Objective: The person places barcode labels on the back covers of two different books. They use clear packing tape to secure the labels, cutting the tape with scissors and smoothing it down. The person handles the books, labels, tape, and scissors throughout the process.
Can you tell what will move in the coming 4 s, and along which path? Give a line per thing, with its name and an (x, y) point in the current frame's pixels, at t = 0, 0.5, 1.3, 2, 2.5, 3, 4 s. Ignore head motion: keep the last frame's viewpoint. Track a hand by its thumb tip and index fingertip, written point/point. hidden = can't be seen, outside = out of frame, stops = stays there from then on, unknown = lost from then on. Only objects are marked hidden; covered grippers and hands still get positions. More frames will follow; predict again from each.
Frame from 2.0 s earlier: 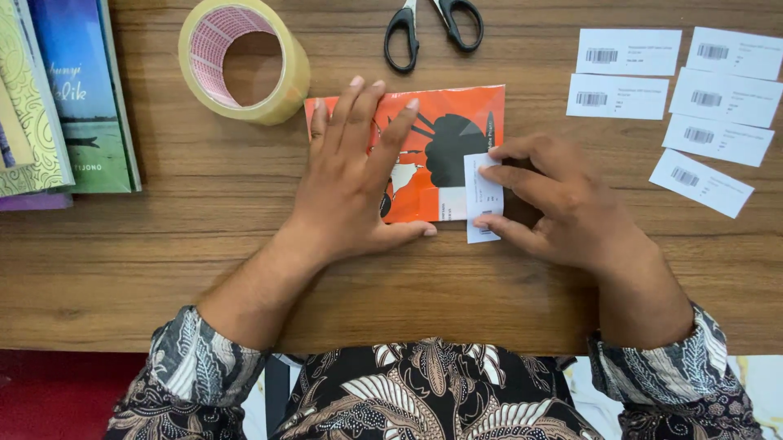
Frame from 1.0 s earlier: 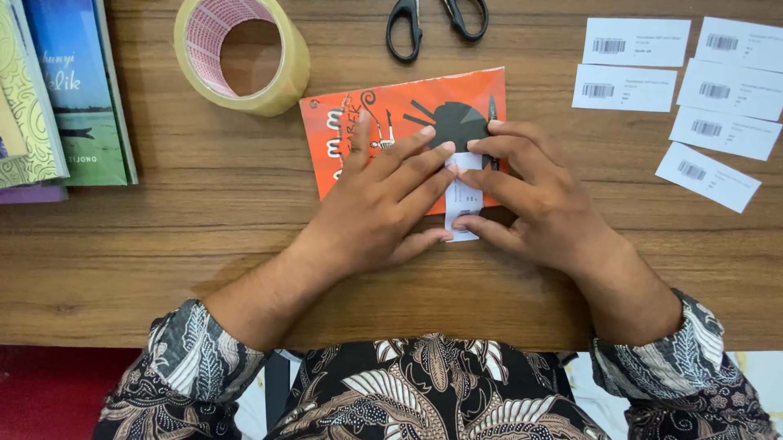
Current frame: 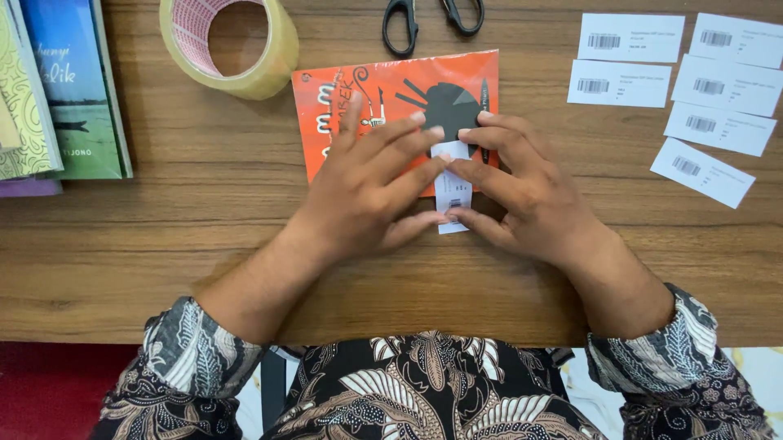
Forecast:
left hand: (454, 214)/(442, 163) (446, 198)/(435, 167) (449, 201)/(435, 164) (448, 204)/(436, 166) (448, 207)/(437, 164) (444, 214)/(437, 165) (452, 215)/(442, 154)
right hand: (447, 211)/(451, 164) (445, 214)/(450, 164) (459, 198)/(461, 197) (452, 198)/(459, 201) (453, 193)/(458, 200) (442, 194)/(453, 200) (461, 190)/(464, 196)

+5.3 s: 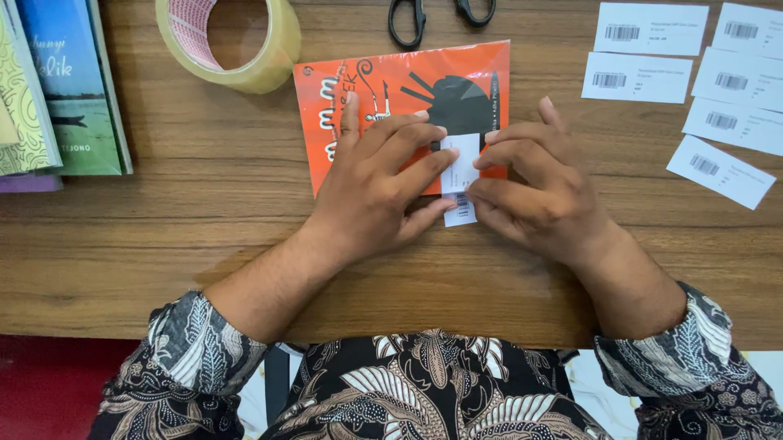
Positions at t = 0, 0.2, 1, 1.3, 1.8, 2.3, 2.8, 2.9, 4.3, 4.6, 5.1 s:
white barcode label: (460, 181) (460, 180) (461, 181) (459, 182) (460, 184) (459, 182) (462, 185) (461, 186) (473, 220) stops
roll of clear packing tape: (229, 29) (229, 29) (229, 29) (229, 29) (229, 29) (229, 29) (229, 29) (229, 29) (274, 19) (334, 57) (462, 142)
left hand: (460, 198)/(450, 156) (460, 199)/(450, 157) (455, 190)/(450, 155) (456, 190)/(448, 151) (456, 200)/(449, 147) (454, 198)/(447, 146) (458, 195)/(447, 148) (458, 199)/(448, 148) (137, 47)/outside (269, 106)/(215, 11) (446, 187)/(398, 66)
right hand: (471, 187)/(478, 193) (468, 186)/(475, 192) (470, 177)/(474, 172) (470, 179)/(471, 169) (464, 189)/(469, 154) (463, 190)/(468, 149) (476, 178)/(477, 151) (475, 179)/(479, 150) (282, 82)/(308, 83) (401, 125)/(414, 134) (443, 217)/(514, 122)

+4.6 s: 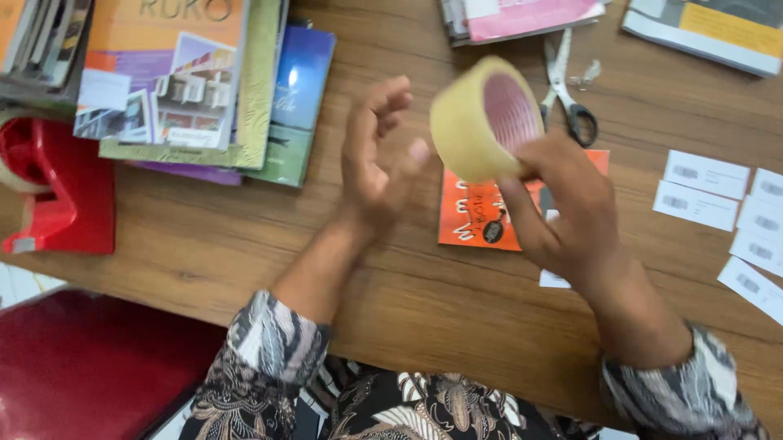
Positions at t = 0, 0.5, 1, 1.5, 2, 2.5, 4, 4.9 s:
roll of clear packing tape: (486, 120) (567, 179) (564, 201) (555, 197) (493, 326) (501, 321) (557, 332) (549, 319)
left hand: (419, 146)/(403, 86) (539, 217)/(514, 134) (520, 217)/(507, 166) (479, 166)/(483, 168) (490, 271)/(486, 276) (492, 261)/(478, 268) (565, 204)/(549, 209) (535, 186)/(520, 189)
right hand: (506, 173)/(512, 181) (528, 244)/(591, 181) (532, 226)/(579, 209) (537, 244)/(622, 189) (481, 370)/(490, 348) (485, 369)/(491, 345) (517, 385)/(530, 366) (533, 376)/(538, 348)

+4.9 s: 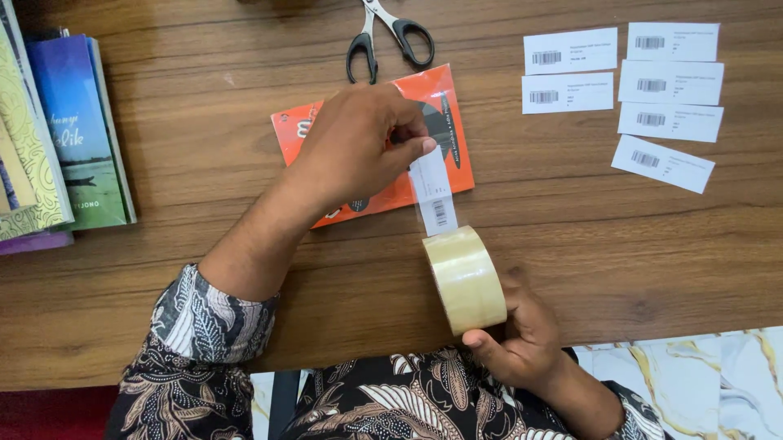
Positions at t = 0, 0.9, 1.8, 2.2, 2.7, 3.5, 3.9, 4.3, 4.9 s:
roll of clear packing tape: (465, 280) (463, 293) stops
right hand: (471, 339)/(477, 308) (470, 361)/(473, 332) (473, 354)/(479, 325) (472, 354)/(476, 320) (472, 352)/(478, 326) stops

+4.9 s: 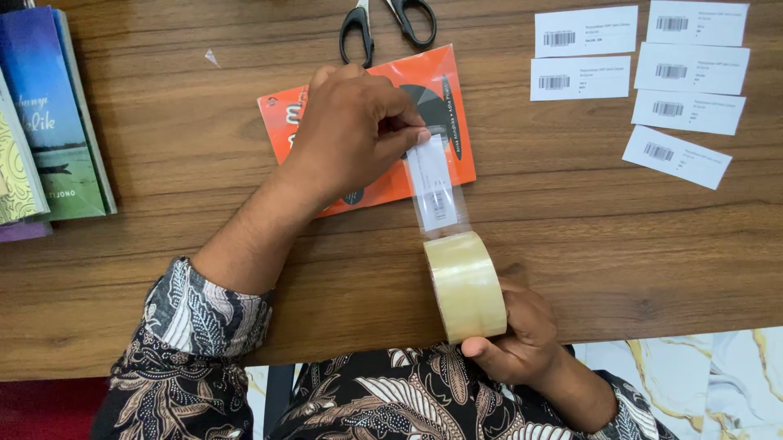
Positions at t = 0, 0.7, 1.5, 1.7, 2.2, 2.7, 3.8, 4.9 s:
left hand: (425, 135)/(412, 137) (426, 134)/(412, 135) (420, 118)/(401, 120) (418, 124)/(406, 120) (406, 213)/(433, 113) (421, 217)/(447, 129) (428, 214)/(458, 153) (419, 198)/(462, 174)

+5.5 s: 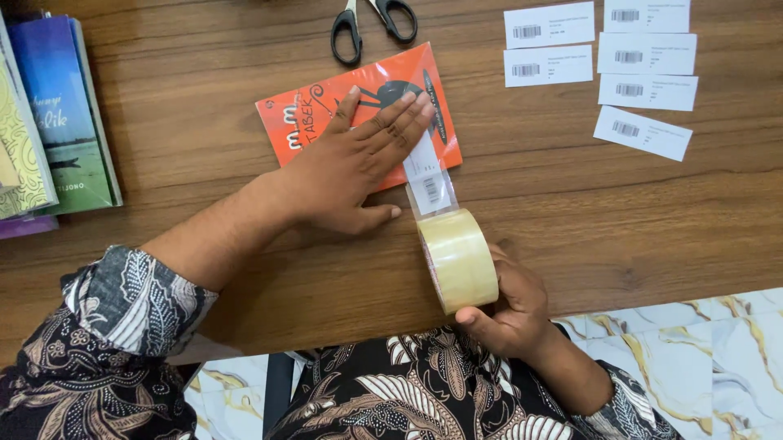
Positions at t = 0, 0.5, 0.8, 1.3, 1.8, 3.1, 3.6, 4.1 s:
orange paperback book: (362, 131) (362, 130) (364, 125) (370, 112) (402, 124) (392, 218) stops
white barcode label: (425, 172) (424, 173) (425, 163) (428, 152) (450, 153) (421, 161) (429, 173) (424, 170)
roll of clear packing tape: (458, 260) (456, 261) (457, 256) (456, 240) (477, 249) (450, 223) (460, 229) (464, 254)
left hand: (397, 213)/(427, 116) (394, 206)/(429, 125) (390, 182)/(429, 140) (389, 161)/(424, 135) (395, 158)/(434, 131) (383, 167)/(412, 150) (391, 179)/(434, 151) (416, 237)/(433, 153)
right hand: (462, 315)/(465, 282) (460, 317)/(460, 280) (462, 311)/(461, 280) (460, 292)/(466, 278) (480, 318)/(486, 269) (435, 285)/(465, 256) (479, 280)/(472, 250) (466, 317)/(459, 289)

